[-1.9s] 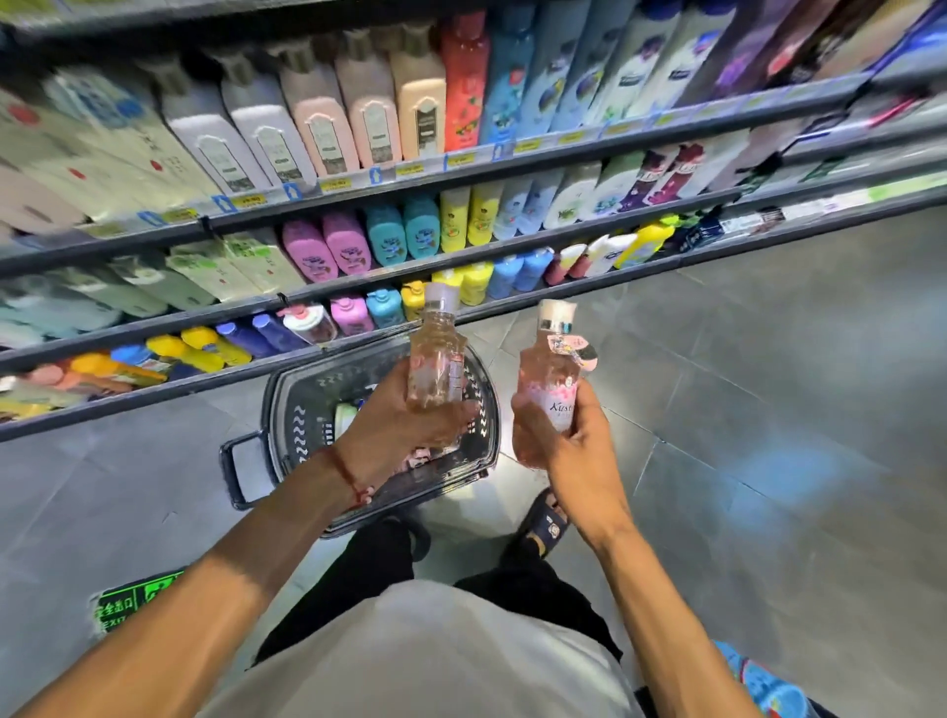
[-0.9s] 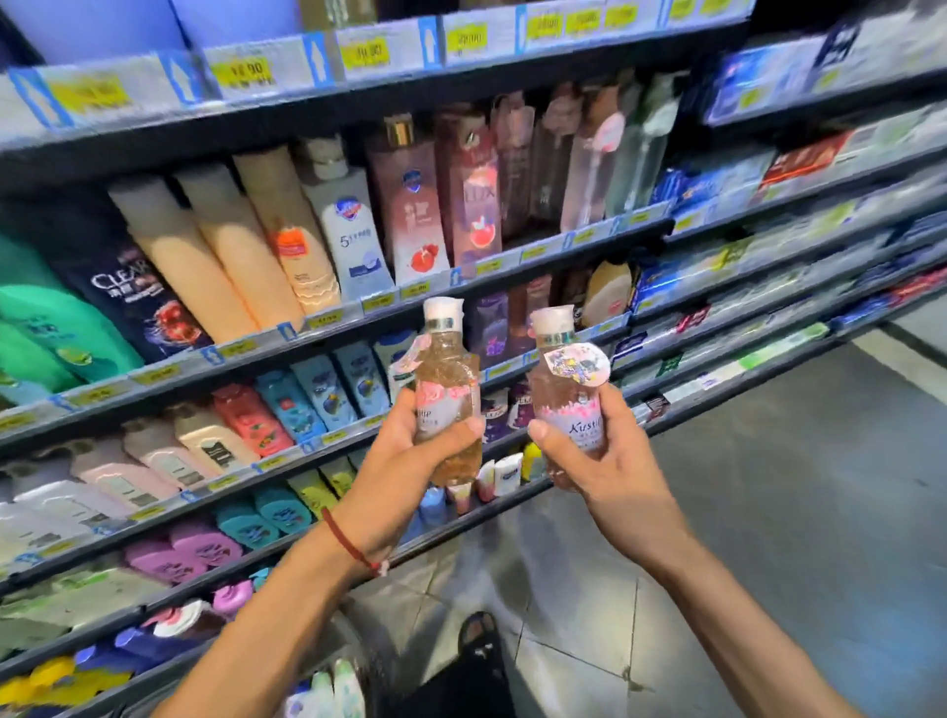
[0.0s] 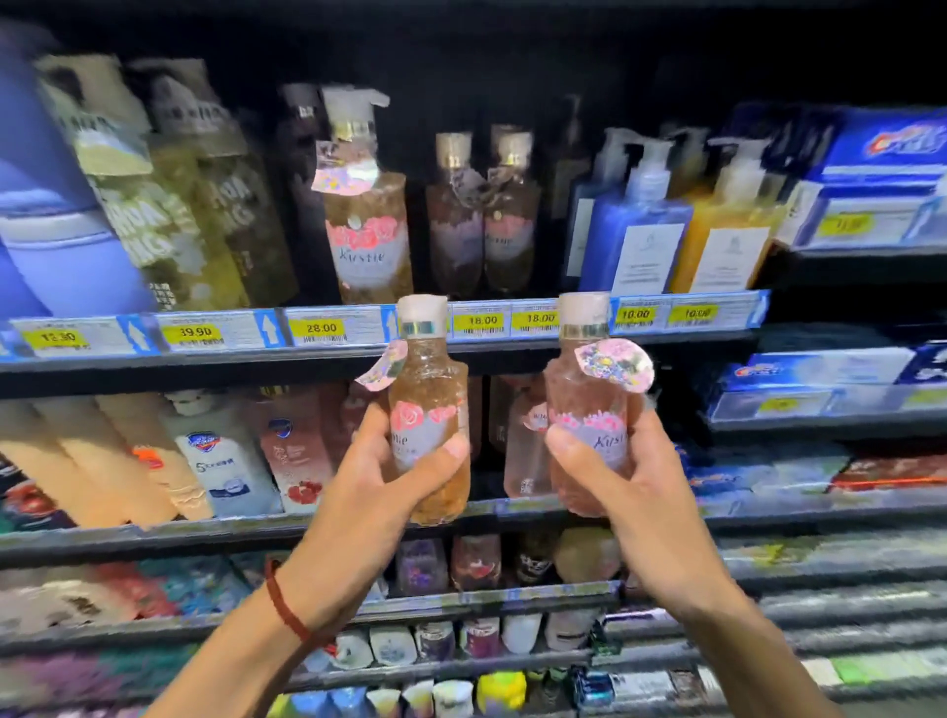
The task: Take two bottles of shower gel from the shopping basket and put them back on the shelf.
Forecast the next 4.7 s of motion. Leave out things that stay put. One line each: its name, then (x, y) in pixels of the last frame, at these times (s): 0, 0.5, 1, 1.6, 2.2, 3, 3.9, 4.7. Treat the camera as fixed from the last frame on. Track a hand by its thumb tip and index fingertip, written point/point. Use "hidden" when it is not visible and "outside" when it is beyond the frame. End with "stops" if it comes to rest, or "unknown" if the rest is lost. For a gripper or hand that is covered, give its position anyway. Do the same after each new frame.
small amber Kustie shower gel bottle: (428, 417) (463, 389) (374, 341) (349, 346) (428, 316) (587, 201) (560, 227) (555, 235)
small pink Kustie shower gel bottle: (586, 412) (625, 360) (525, 187) (454, 231) (462, 228) stops
left hand: (467, 455)/(452, 403) (493, 405)/(477, 371) (410, 349)/(395, 313) (384, 358)/(374, 311) (483, 344)/(449, 308) (623, 248)/(575, 202) (586, 258)/(524, 252) (560, 299)/(512, 246)
right hand: (568, 444)/(576, 393) (600, 395)/(593, 339) (484, 240)/(514, 178) (414, 278)/(466, 252) (577, 320)/(587, 268) (609, 361)/(633, 287) stops

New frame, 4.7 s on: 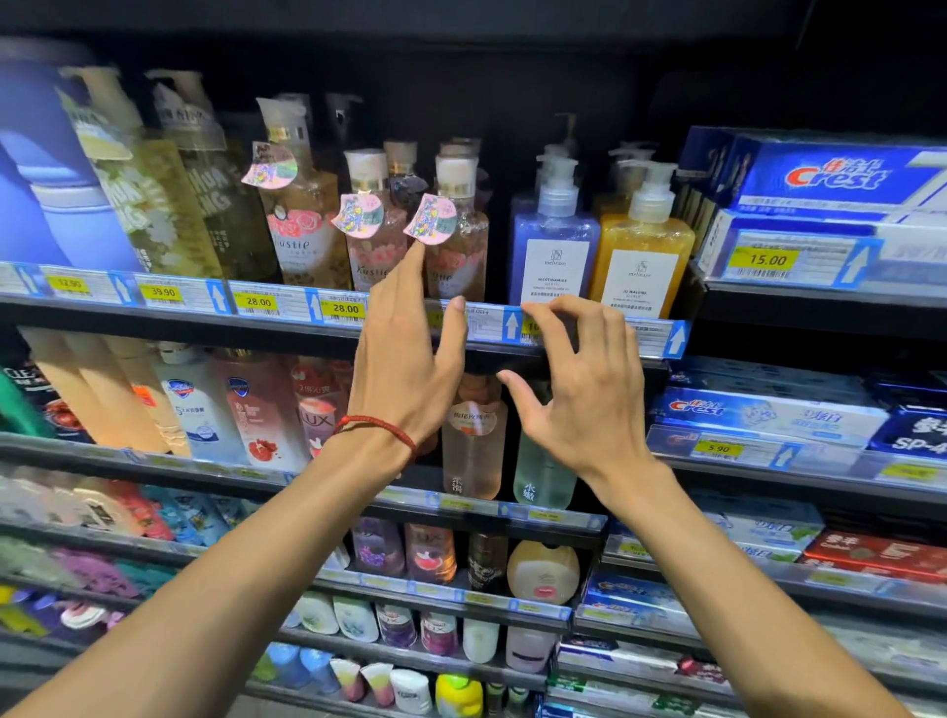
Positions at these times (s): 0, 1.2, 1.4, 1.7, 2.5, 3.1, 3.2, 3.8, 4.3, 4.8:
left hand: (453, 302)/(418, 247) outside outside outside outside outside outside outside outside outside
right hand: (515, 366)/(547, 305) outside outside outside outside outside outside outside outside outside

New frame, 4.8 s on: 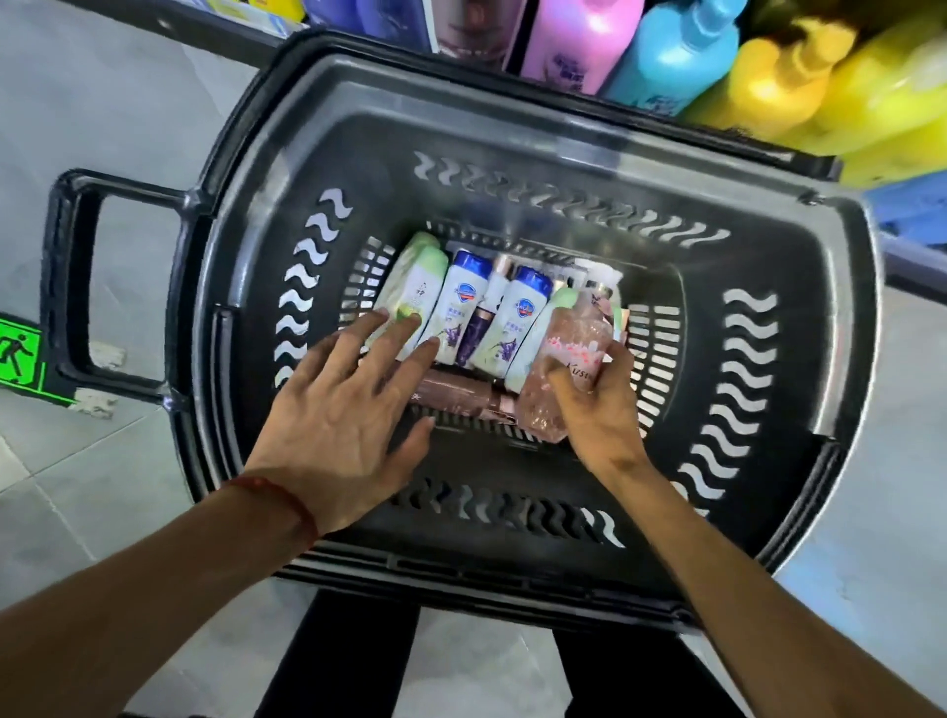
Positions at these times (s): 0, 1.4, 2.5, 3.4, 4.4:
pink Kustie bottle with white pump: (568, 364) (565, 393) (566, 391) (637, 454) hidden
tall pink bottle with pink pump: (459, 395) (459, 395) (450, 396) (467, 440) hidden
left hand: (423, 418)/(417, 344) (415, 394)/(436, 365) (436, 407)/(431, 380) (489, 479)/(445, 457) unknown
right hand: (546, 361)/(585, 343) (542, 401)/(578, 359) (542, 394)/(574, 358) (606, 459)/(639, 401) unknown

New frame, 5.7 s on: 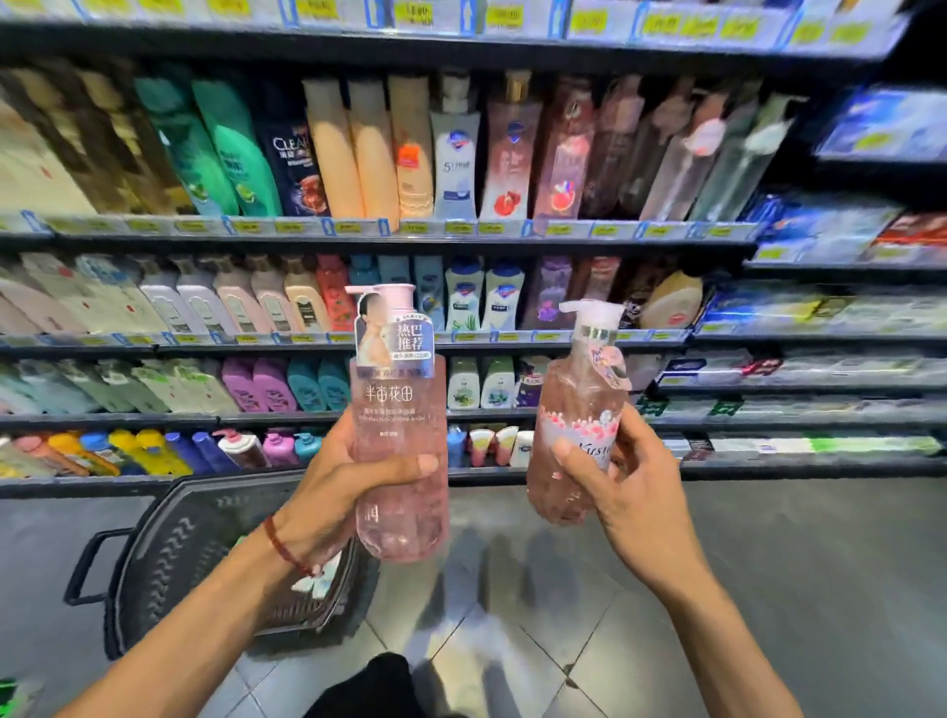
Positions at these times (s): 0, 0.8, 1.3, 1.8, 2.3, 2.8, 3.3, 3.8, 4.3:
pink Kustie bottle with white pump: (579, 423) (674, 56) outside outside outside outside outside outside hidden
tall pink bottle with pink pump: (400, 441) (552, 47) outside outside (449, 6) (455, 25) (545, 111) (628, 185) (641, 223)
left hand: (433, 480)/(418, 407) (577, 81)/(542, 72) (540, 30)/(510, 16) (491, 37)/(470, 18) (477, 45)/(460, 31) (488, 62)/(468, 47) (568, 151)/(548, 141) (649, 226)/(612, 205) (650, 249)/(620, 232)
right hand: (555, 450)/(570, 402) (660, 76)/(681, 24) outside outside outside outside (623, 160)/(635, 129) (678, 249)/(686, 214) (663, 257)/(679, 221)

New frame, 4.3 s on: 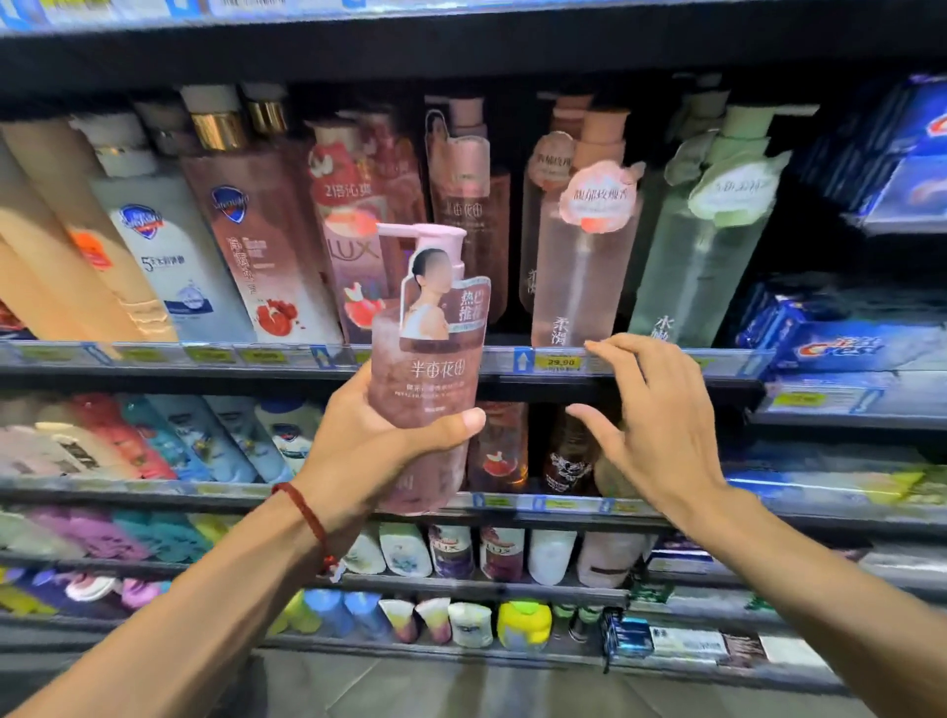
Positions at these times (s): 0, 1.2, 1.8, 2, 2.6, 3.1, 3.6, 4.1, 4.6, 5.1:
tall pink bottle with pink pump: (425, 382) (464, 259) (488, 245) (488, 243) (478, 250) (478, 250) (478, 250) (478, 250) (478, 250) hidden
left hand: (473, 429)/(445, 378) (503, 325)/(461, 269) (538, 288)/(479, 258) (531, 289)/(455, 263) (504, 294)/(435, 255) (488, 355)/(468, 281) (511, 520)/(448, 407) outside/(282, 639) outside outside
right hand: (580, 405)/(602, 344) (578, 405)/(605, 350) (582, 402)/(603, 347) (582, 401)/(603, 347) (583, 402)/(604, 346) (600, 416)/(616, 344) (622, 503)/(661, 371) outside/(482, 644) outside outside

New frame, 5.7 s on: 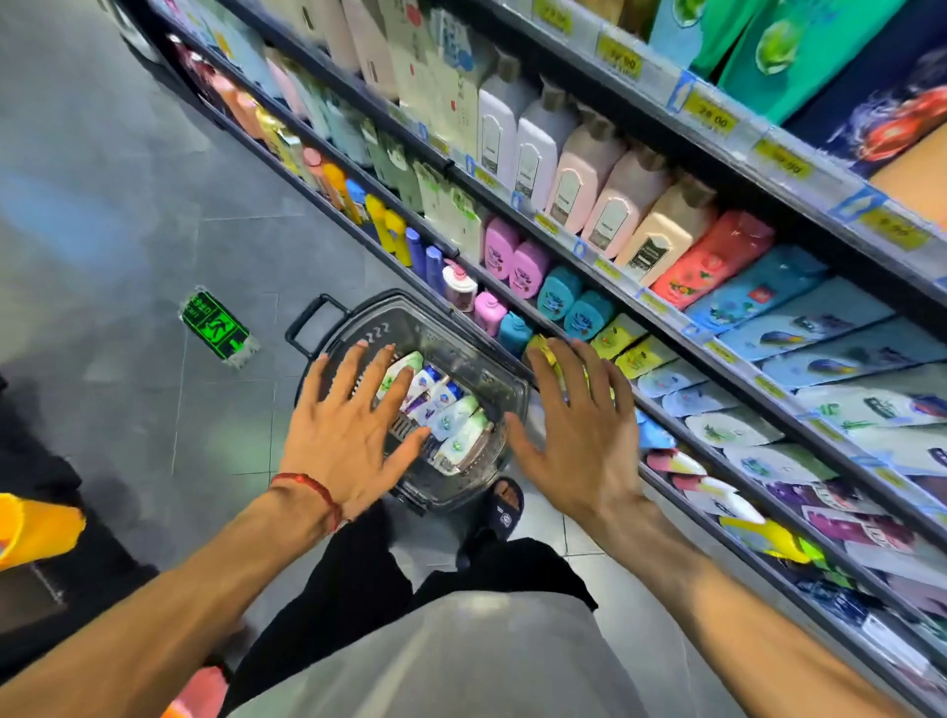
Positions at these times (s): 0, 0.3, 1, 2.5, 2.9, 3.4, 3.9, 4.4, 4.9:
white Liushen bottle with green cap: (463, 441) (463, 441) (463, 441) (465, 439) (465, 431) (476, 442) (466, 452) (459, 461) (466, 461)
white Liushen bottle with green cap: (453, 417) (453, 417) (453, 417) (453, 417) (453, 417) (456, 411) (465, 414) (469, 419) (472, 422)
left hand: (421, 421)/(397, 366) (371, 381)/(372, 339) (365, 373)/(380, 347) (420, 421)/(430, 400) (426, 412)/(430, 393) (445, 420)/(449, 404) (455, 435)/(461, 417) (457, 438)/(461, 421) (463, 444)/(463, 425)
right hand: (519, 403)/(547, 349) (463, 377)/(503, 339) (407, 408)/(439, 392) (453, 433)/(472, 440) (457, 425)/(472, 433) (466, 431)/(482, 433) (460, 440)/(474, 442) (456, 448)/(460, 449) (461, 449)/(467, 451)

